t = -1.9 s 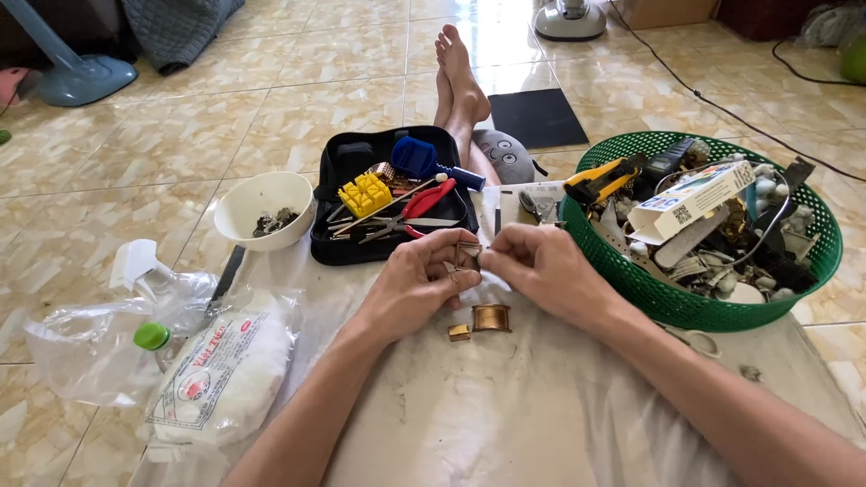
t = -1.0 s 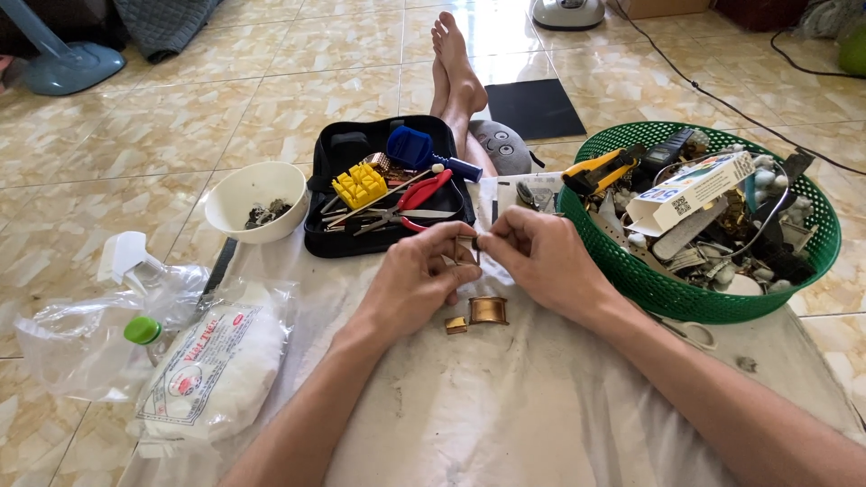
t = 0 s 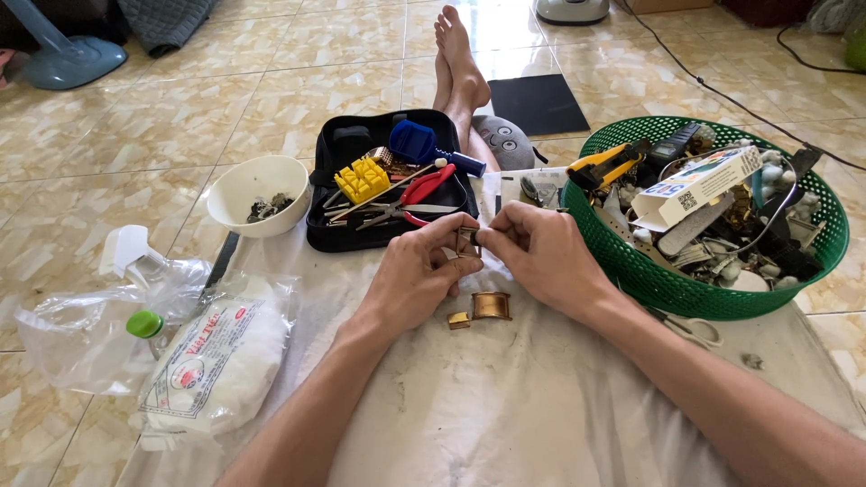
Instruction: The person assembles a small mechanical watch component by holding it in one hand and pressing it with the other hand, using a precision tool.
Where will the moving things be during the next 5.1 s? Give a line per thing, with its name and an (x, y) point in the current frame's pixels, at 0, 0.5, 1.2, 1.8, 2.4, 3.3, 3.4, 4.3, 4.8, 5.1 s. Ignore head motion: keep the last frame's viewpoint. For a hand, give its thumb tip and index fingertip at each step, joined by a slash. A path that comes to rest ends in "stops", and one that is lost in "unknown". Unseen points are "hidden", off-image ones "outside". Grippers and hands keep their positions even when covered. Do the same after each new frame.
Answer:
right hand: (490, 240)/(494, 246) (491, 253)/(493, 258) (491, 252)/(495, 258) (495, 239)/(495, 243) (492, 253)/(497, 261) (488, 253)/(493, 264) (484, 251)/(493, 263) (489, 244)/(494, 255) (490, 255)/(494, 264) (486, 236)/(488, 246)

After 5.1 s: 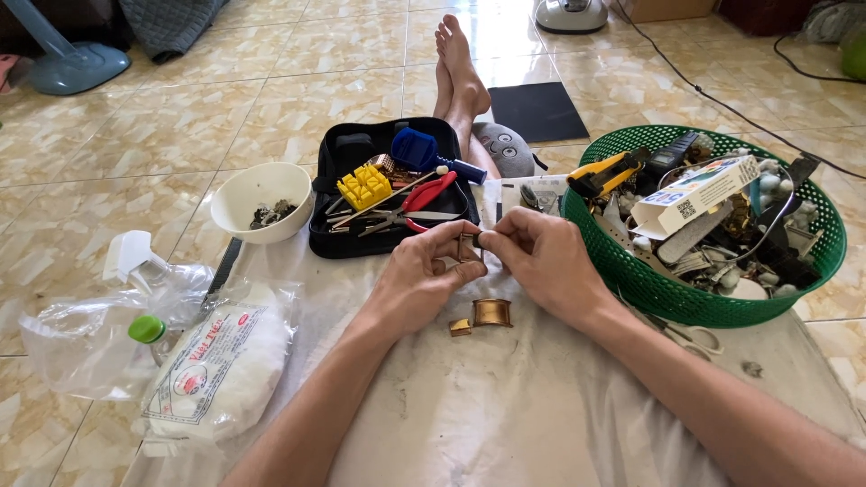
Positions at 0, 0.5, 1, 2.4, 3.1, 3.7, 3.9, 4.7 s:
small dark sandpaper piece: (476, 241) (478, 242) (476, 246) (488, 230) (479, 254) (486, 263) (483, 265) (481, 250)
left hand: (481, 272)/(486, 232) (483, 273)/(486, 235) (484, 274)/(486, 234) (472, 266)/(479, 228) (467, 264)/(471, 214) (484, 276)/(484, 229) (478, 278)/(480, 223) (470, 275)/(471, 221)
right hand: (487, 242)/(490, 252) (489, 244)/(493, 255) (492, 246)/(491, 258) (503, 230)/(496, 234) (488, 248)/(485, 255) (492, 254)/(494, 262) (487, 257)/(492, 266) (493, 247)/(490, 257)

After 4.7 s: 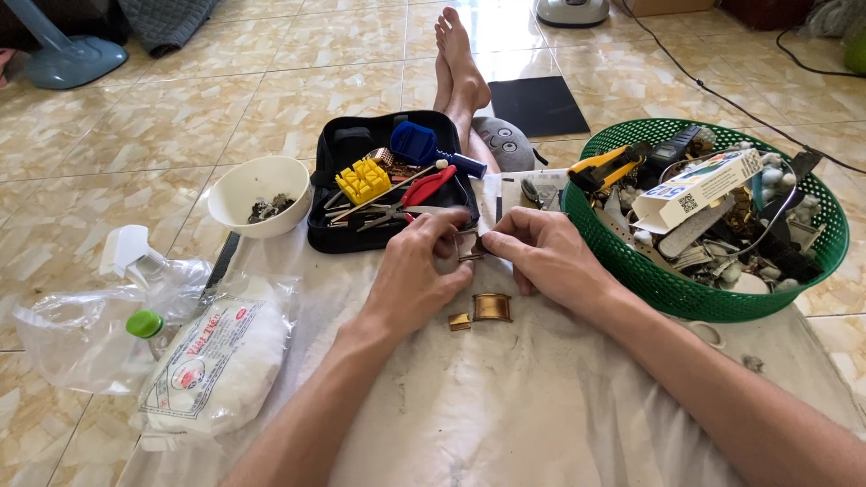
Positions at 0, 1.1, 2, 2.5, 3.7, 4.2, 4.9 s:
right hand: (493, 241)/(490, 251) (492, 240)/(487, 242) (496, 238)/(490, 244) (496, 232)/(485, 234) (492, 242)/(483, 252) (491, 240)/(482, 242) (497, 236)/(494, 238)

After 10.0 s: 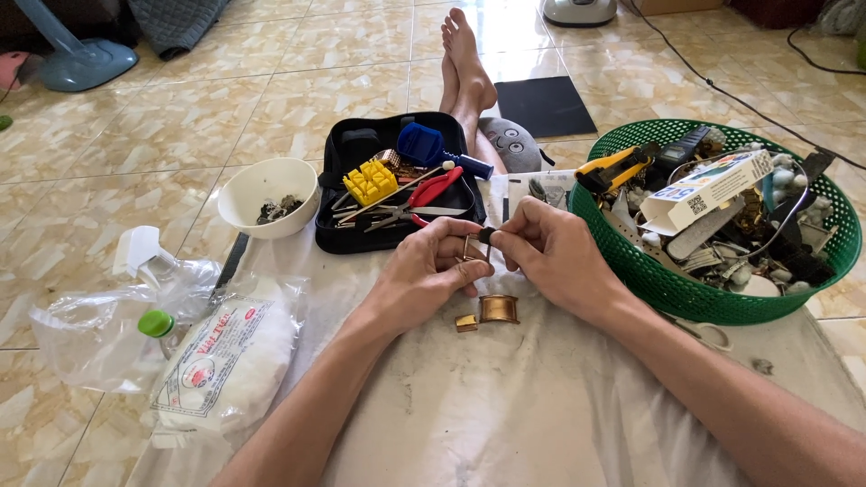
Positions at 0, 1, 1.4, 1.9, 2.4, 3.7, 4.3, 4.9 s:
small dark sandpaper piece: (486, 235) (486, 237) (484, 239) (484, 240) (482, 247) (481, 253) (487, 237) (485, 236)
right hand: (501, 241)/(502, 245) (501, 244)/(504, 249) (501, 248)/(503, 253) (499, 246)/(502, 250) (500, 254)/(499, 258) (496, 263)/(498, 266) (502, 243)/(501, 244) (499, 241)/(498, 239)

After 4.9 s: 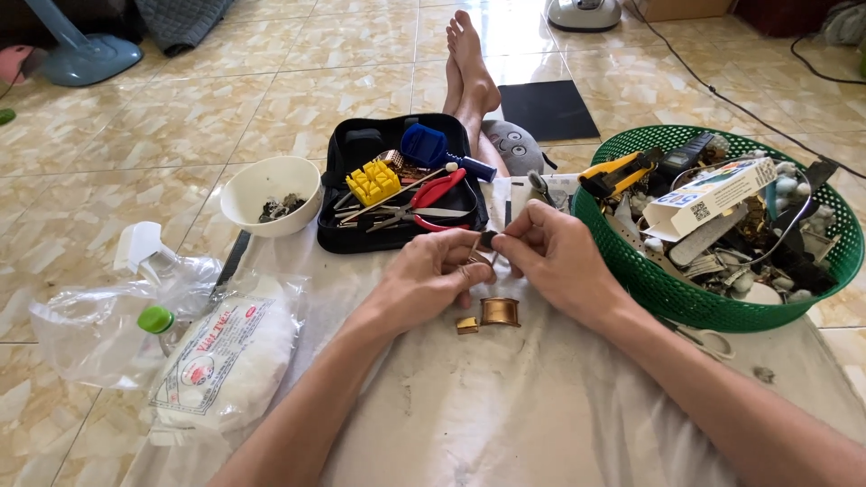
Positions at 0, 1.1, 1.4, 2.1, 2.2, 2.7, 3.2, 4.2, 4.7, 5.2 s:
small dark sandpaper piece: (489, 238) (487, 237) (483, 245) (484, 246) (483, 253) (485, 258) (488, 260) (483, 252) stops
left hand: (485, 275)/(493, 247) (491, 274)/(476, 233) (486, 273)/(479, 236) (483, 272)/(478, 245) stops
right hand: (502, 243)/(501, 241) (501, 242)/(504, 242) (499, 252)/(499, 250) (494, 246)/(496, 241) (497, 255)/(497, 249) (499, 259)/(499, 253) (499, 261)/(502, 255) (498, 259)/(490, 248) stops

